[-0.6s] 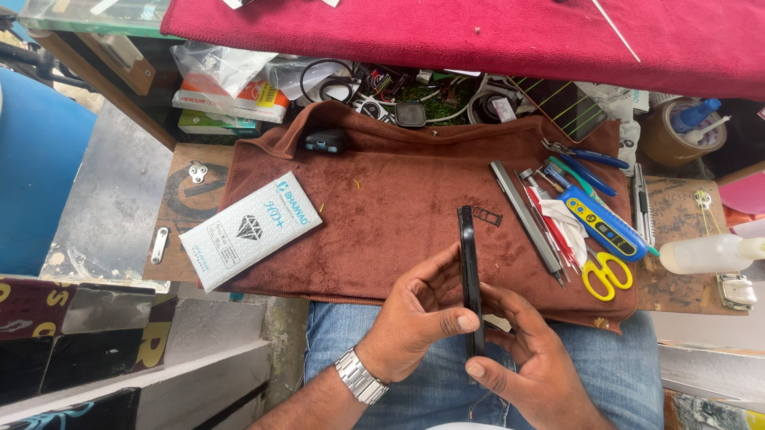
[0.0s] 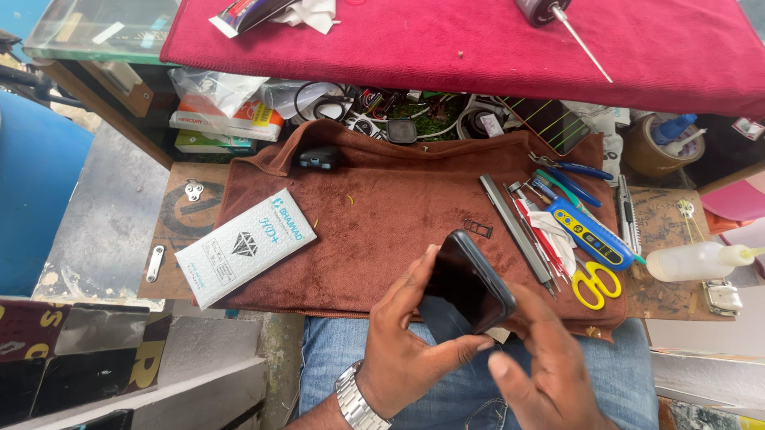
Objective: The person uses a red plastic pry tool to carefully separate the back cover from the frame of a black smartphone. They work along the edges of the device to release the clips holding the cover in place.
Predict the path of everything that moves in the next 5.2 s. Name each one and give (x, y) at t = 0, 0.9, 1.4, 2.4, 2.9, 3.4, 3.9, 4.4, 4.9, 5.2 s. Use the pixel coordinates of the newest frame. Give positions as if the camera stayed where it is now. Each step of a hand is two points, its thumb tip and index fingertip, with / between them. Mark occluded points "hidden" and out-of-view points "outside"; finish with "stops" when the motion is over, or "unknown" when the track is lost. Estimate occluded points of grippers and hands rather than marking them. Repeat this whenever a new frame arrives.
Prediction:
black smartphone: (464, 287) (412, 268) (404, 261) (415, 313) (422, 327) (431, 321) (437, 319) (435, 309) (438, 307) (452, 304)
left hand: (486, 352)/(435, 245) (398, 271)/(394, 248) (390, 273)/(382, 239) (391, 279)/(395, 261) (429, 317)/(421, 290) (434, 311)/(437, 284) (437, 305)/(441, 286) (441, 310)/(442, 291) (439, 318)/(430, 271) (437, 310)/(441, 288)
right hand: (489, 355)/(499, 284) (440, 276)/(433, 247) (431, 277)/(425, 244) (444, 296)/(444, 261) (447, 334)/(446, 289) (454, 326)/(456, 299) (451, 321)/(461, 297) (449, 316)/(455, 287) (475, 310)/(484, 289) (477, 310)/(489, 274)

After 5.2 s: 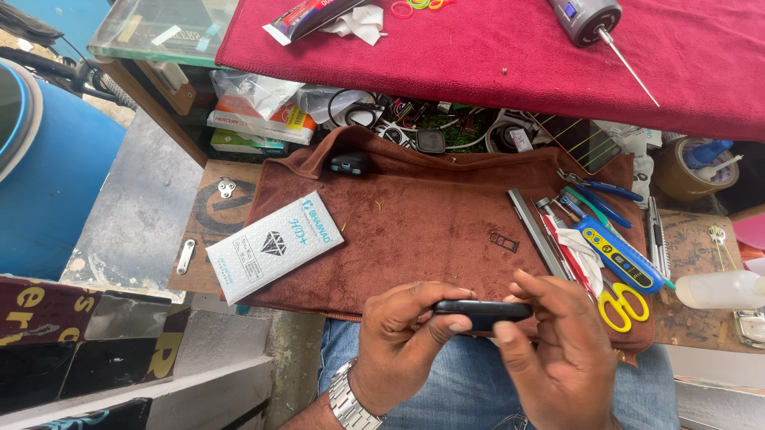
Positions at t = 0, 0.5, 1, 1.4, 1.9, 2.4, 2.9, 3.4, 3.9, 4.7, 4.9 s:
black smartphone: (482, 314) (479, 316) (521, 291) (506, 308) (508, 294) (459, 290) (466, 293) (468, 291) (477, 276) (467, 296) (465, 291)
left hand: (468, 319)/(471, 298) (474, 324)/(472, 297) (464, 299)/(466, 277) (472, 306)/(481, 285) (435, 279)/(435, 261) (458, 294)/(451, 274) (461, 299)/(458, 280) (462, 294)/(458, 278) (445, 289)/(436, 252) (451, 302)/(449, 274) (449, 294)/(448, 266)
right hand: (506, 322)/(519, 286) (487, 325)/(497, 297) (585, 290)/(595, 270) (520, 318)/(530, 288) (553, 303)/(560, 286) (465, 299)/(467, 273) (471, 298)/(475, 281) (473, 297)/(473, 280) (507, 292)/(513, 275) (478, 307)/(485, 279) (468, 304)/(475, 277)

